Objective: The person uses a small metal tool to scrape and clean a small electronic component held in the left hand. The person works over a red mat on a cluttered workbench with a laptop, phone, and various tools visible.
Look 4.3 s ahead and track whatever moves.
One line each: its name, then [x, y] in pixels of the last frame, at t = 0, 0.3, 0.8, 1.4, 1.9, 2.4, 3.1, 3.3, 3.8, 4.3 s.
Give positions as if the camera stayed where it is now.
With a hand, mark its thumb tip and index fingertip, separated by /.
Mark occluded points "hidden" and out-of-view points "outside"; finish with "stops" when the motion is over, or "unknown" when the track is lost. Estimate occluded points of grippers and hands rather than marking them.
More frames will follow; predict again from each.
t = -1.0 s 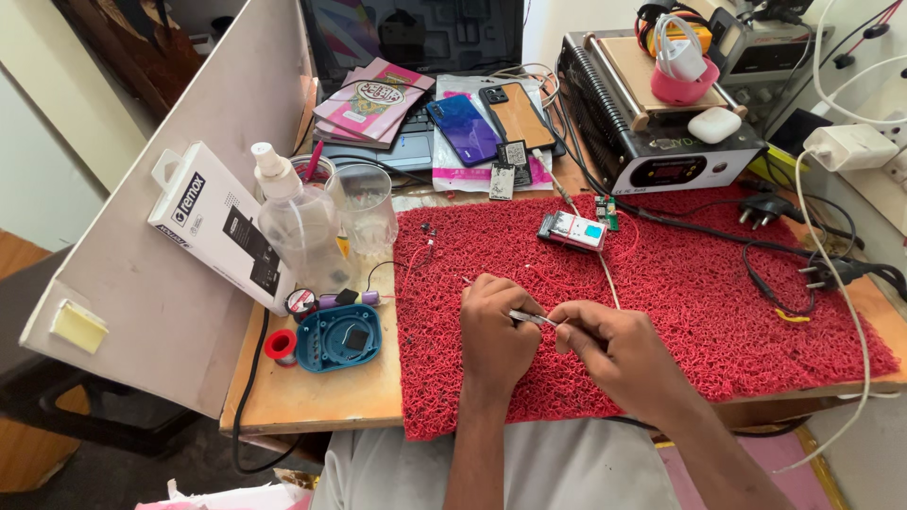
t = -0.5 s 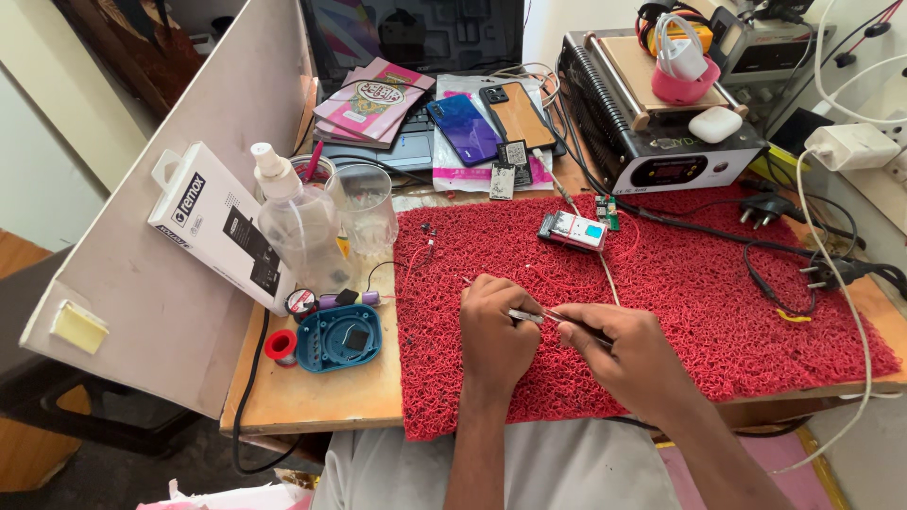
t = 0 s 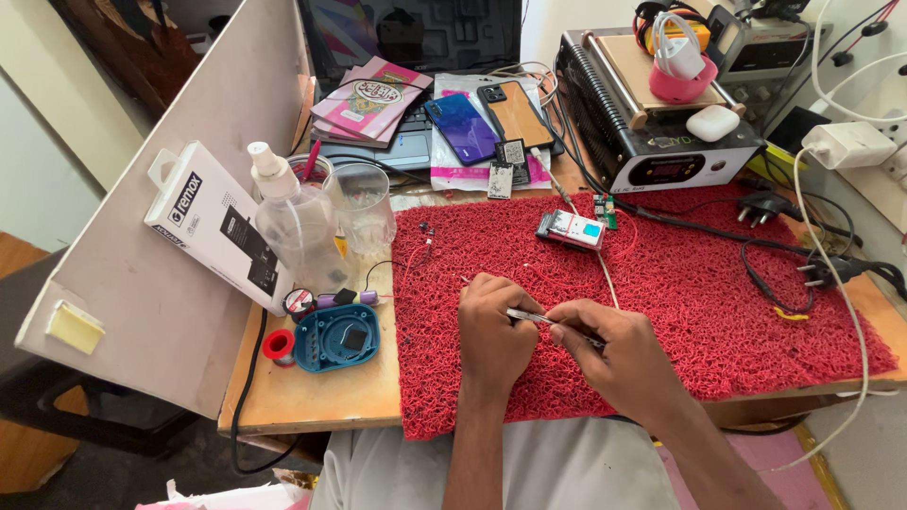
small silver-white electronic component: [523, 315] [523, 315] [521, 314] [521, 311] [523, 302] [569, 158] [606, 168] [607, 176] [569, 167] [548, 155]
thin dark metal scraping tool: [575, 331] [570, 324] [568, 329] [575, 322] [569, 226] [601, 205] [653, 177] [651, 177] [616, 170] [599, 165]
left hand: [521, 315]/[536, 311] [521, 314]/[533, 311] [520, 316]/[530, 312] [519, 314]/[530, 309] [519, 313]/[534, 300] [569, 170]/[578, 153] [610, 178]/[616, 164] [599, 190]/[613, 174] [571, 178]/[575, 165] [553, 163]/[556, 150]
right hand: [553, 332]/[549, 317] [556, 323]/[551, 313] [549, 327]/[547, 318] [554, 321]/[555, 311] [544, 231]/[543, 215] [584, 199]/[590, 185] [633, 169]/[641, 163] [630, 168]/[638, 157] [595, 164]/[600, 148] [576, 160]/[577, 145]

